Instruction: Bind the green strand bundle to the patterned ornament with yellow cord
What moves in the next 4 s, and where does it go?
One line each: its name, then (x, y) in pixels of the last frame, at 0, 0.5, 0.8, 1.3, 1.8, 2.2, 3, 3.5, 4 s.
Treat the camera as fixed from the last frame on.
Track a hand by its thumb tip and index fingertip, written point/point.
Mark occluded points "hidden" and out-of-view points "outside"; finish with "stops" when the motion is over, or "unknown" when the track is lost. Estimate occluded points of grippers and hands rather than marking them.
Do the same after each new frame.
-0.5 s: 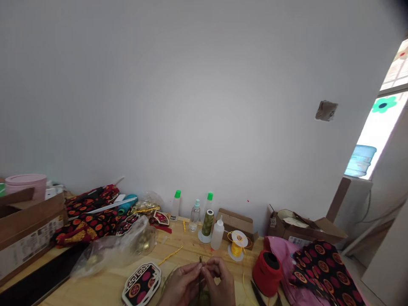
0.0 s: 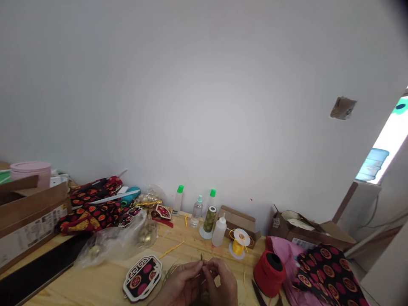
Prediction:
green strand bundle: (203, 289) (201, 298) (202, 302) outside outside outside outside stops
left hand: (203, 263)/(208, 261) (202, 266)/(207, 267) (204, 269)/(208, 272) (206, 274)/(208, 283) (206, 273)/(205, 285) (205, 273)/(206, 279) (205, 274)/(205, 283) (204, 275)/(205, 282) (205, 277)/(204, 285)
right hand: (206, 267)/(204, 267) (204, 273)/(204, 271) (210, 266)/(207, 268) (208, 270)/(205, 272) (207, 272)/(207, 272) (207, 270)/(207, 272) (207, 270)/(208, 274) (207, 271)/(206, 275) (208, 271)/(208, 279)

